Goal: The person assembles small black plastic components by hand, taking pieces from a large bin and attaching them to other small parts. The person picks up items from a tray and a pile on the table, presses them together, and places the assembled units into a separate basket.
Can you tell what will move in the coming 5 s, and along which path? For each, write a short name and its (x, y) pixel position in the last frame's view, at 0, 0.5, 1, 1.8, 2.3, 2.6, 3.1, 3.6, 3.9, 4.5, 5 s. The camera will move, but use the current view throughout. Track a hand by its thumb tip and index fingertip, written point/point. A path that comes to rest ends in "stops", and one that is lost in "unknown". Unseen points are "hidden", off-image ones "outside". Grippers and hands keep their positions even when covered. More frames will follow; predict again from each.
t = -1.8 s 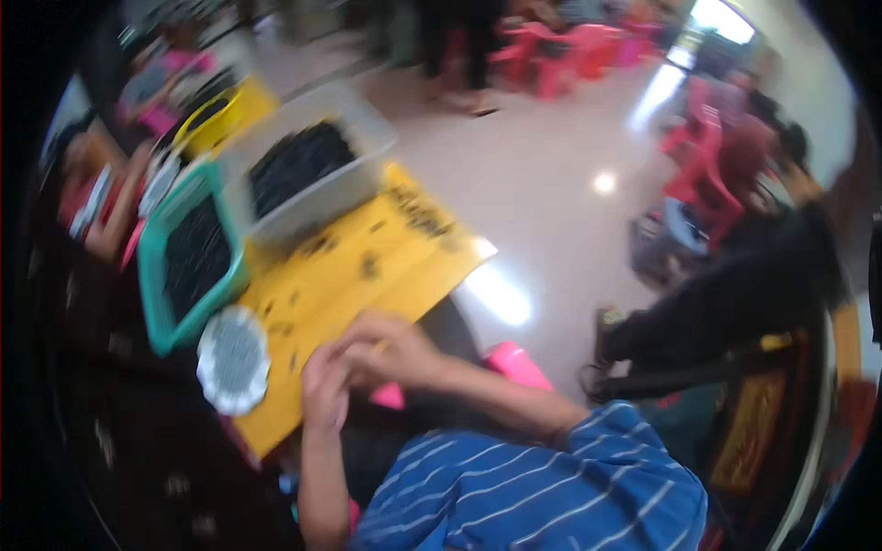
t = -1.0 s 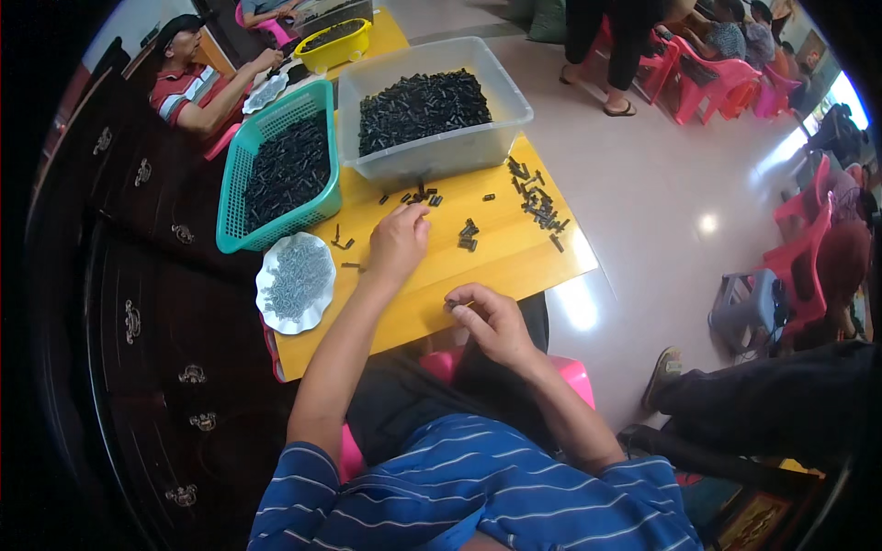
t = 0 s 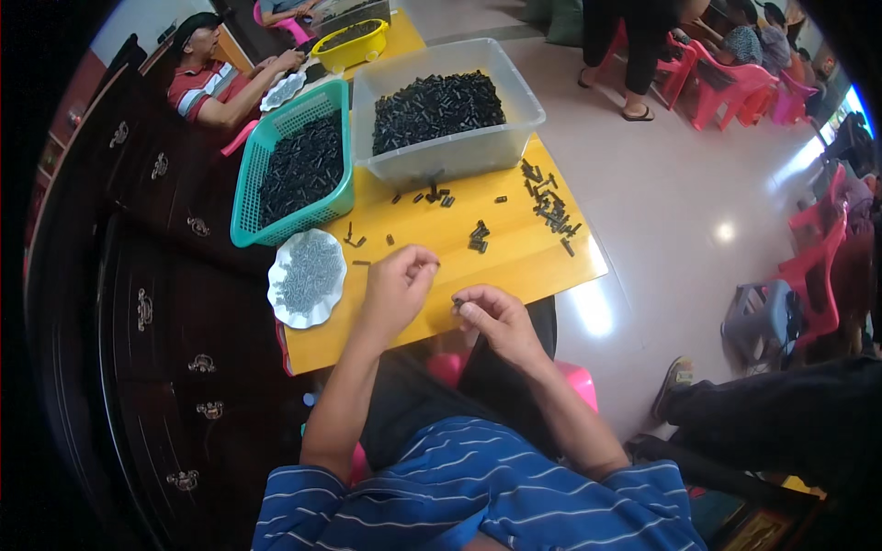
small black plastic housing: (458, 303) (448, 312) (444, 320) (448, 312) (451, 308) (452, 310) (448, 317) (445, 315) (447, 315) (442, 326) (446, 327)
thin black plastic insert: (437, 264) (438, 309) hidden hidden hidden hidden hidden hidden hidden hidden hidden
left hand: (429, 261)/(430, 257) (433, 302)/(432, 286) (434, 313)/(434, 299) (443, 311)/(446, 289) (449, 320)/(445, 284) (449, 317)/(447, 293) (445, 322)/(438, 313) (445, 319)/(435, 312) (445, 320)/(435, 316) (457, 335)/(449, 306) (453, 332)/(455, 304)
right hand: (464, 304)/(456, 298) (455, 314)/(450, 308) (452, 319)/(448, 313) (454, 313)/(450, 310) (460, 306)/(450, 305) (460, 307)/(451, 307) (459, 311)/(446, 314) (463, 303)/(444, 309) (463, 305)/(445, 310) (463, 317)/(439, 322) (457, 314)/(441, 324)

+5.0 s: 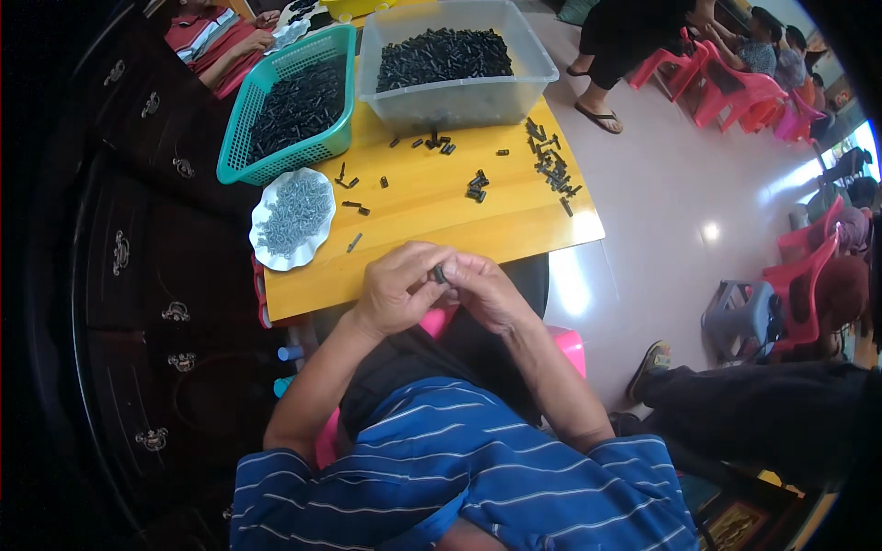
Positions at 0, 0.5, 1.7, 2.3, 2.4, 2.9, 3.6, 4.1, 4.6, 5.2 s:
small black plastic housing: (438, 274) (435, 267) (429, 268) (432, 263) (432, 262) (434, 258) (428, 256) hidden hidden hidden
small bunch of black plastic pieces: (437, 143) (437, 143) (437, 143) (437, 143) (437, 143) (437, 143) (437, 143) (437, 143) (441, 147) (483, 182)
left hand: (445, 281)/(450, 250) (441, 277)/(444, 244) (430, 276)/(432, 253) (424, 265)/(414, 269) (427, 265)/(418, 269) (430, 255)/(427, 257) (428, 265)/(428, 240) (309, 127)/(300, 89) (443, 164)/(441, 136) (498, 182)/(487, 152)
right hand: (452, 260)/(433, 270) (448, 260)/(435, 269) (441, 265)/(431, 276) (432, 270)/(434, 291) (438, 268)/(441, 292) (443, 253)/(430, 277) (447, 250)/(427, 259) (438, 262)/(423, 271) (466, 271)/(448, 281) (521, 254)/(496, 250)

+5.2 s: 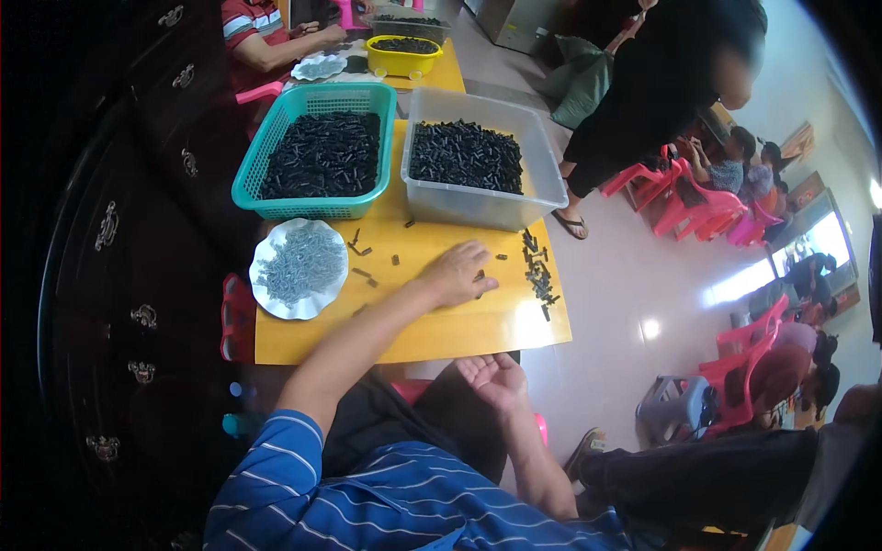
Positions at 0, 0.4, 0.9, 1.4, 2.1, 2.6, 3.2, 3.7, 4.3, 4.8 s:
small bunch of black plastic pieces: (478, 277) hidden hidden hidden (520, 122) hidden hidden hidden hidden hidden
left hand: (492, 280)/(486, 250) (493, 337)/(502, 312) (509, 369)/(523, 359) (505, 398)/(520, 388) (460, 331)/(464, 326) (471, 333)/(475, 327) (447, 199)/(445, 187) (457, 192)/(452, 192) (455, 190)/(453, 190) (449, 193)/(445, 193)
right hand: (496, 343)/(473, 337) (505, 342)/(488, 330) (502, 347)/(494, 339) (506, 361)/(500, 354) (575, 109)/(548, 119) (534, 202)/(527, 199) (484, 202)/(488, 194) (468, 183)/(478, 189) (450, 198)/(448, 209) (464, 161)/(463, 165)

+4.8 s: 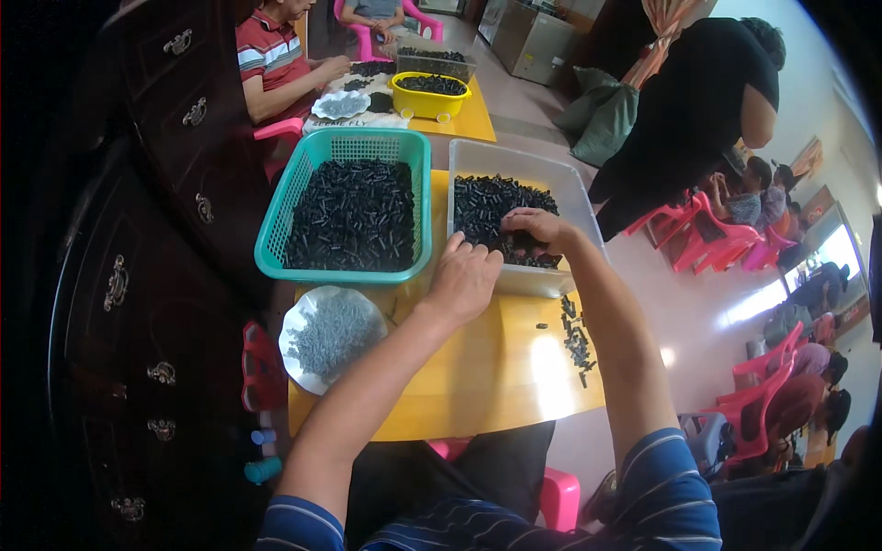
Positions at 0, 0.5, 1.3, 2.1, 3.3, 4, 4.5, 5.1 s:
large handful of black plastic pieces: (525, 242) (540, 241) (498, 336) (492, 332) (495, 337) (496, 332) (493, 343) (486, 344)
left hand: (493, 265)/(488, 264) (517, 370)/(479, 316) (488, 351)/(469, 312) (492, 342)/(471, 305) (489, 364)/(487, 324) (499, 372)/(512, 343) (488, 386)/(494, 356) (487, 396)/(492, 376)
right hand: (504, 224)/(502, 227) (532, 209)/(524, 212) (487, 329)/(490, 324) (492, 334)/(499, 313) (528, 347)/(534, 326) (522, 351)/(533, 332) (529, 360)/(536, 339) (502, 355)/(501, 342)

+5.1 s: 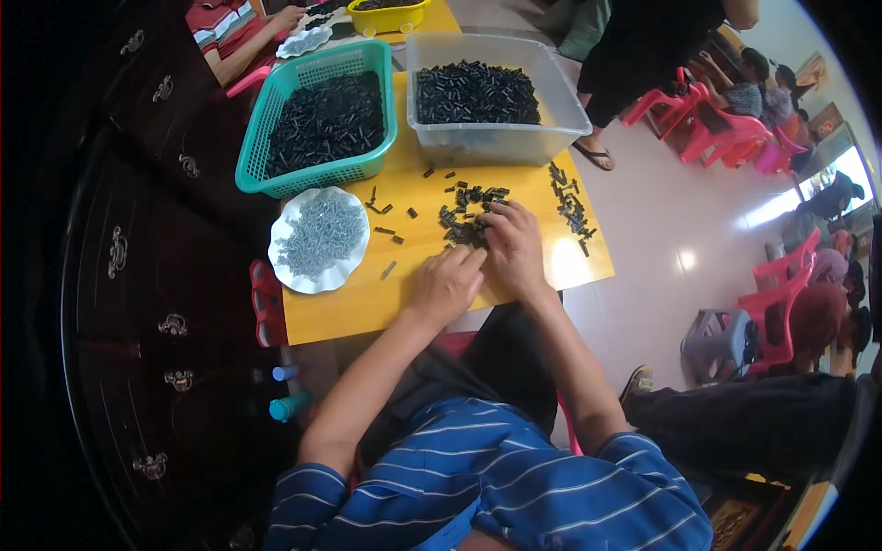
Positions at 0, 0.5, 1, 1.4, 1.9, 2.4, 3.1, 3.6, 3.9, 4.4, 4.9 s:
left hand: (481, 272)/(482, 249) (473, 249)/(470, 242) (484, 267)/(484, 247) (477, 255)/(482, 240) (474, 266)/(480, 251) (322, 264)/(312, 243) (318, 248)/(316, 240) (309, 237)/(309, 233) (311, 232)/(311, 228) (309, 232)/(308, 228) (363, 206)/(362, 204)
right hand: (491, 228)/(487, 214) (493, 230)/(492, 224) (486, 229)/(486, 222) (487, 230)/(487, 223) (488, 238)/(489, 227) (478, 272)/(470, 264) (436, 355)/(429, 347) (434, 352)/(426, 345) (437, 345)/(429, 337) stops

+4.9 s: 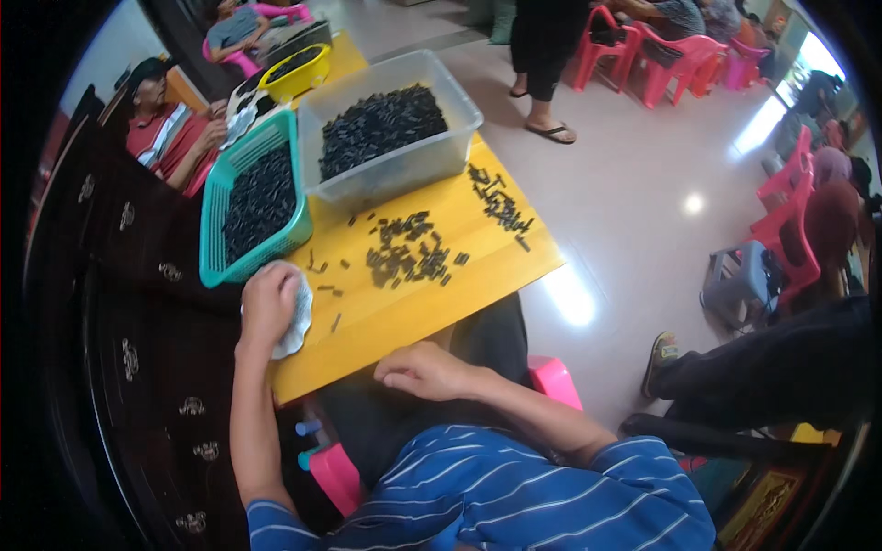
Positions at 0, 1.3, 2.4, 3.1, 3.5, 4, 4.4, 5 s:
left hand: (296, 274)/(297, 272) (410, 238)/(410, 231) (382, 323)/(386, 298) (390, 330)/(397, 313) (390, 339)/(390, 333) (393, 340)/(393, 339) (398, 347)/(397, 347) (397, 347)/(396, 347)
right hand: (391, 378)/(384, 373) (390, 374)/(384, 369) (397, 333)/(391, 328) (398, 340)/(400, 339) (399, 330)/(401, 346) (436, 290)/(438, 292) (484, 251)/(481, 240) (477, 255)/(480, 249)

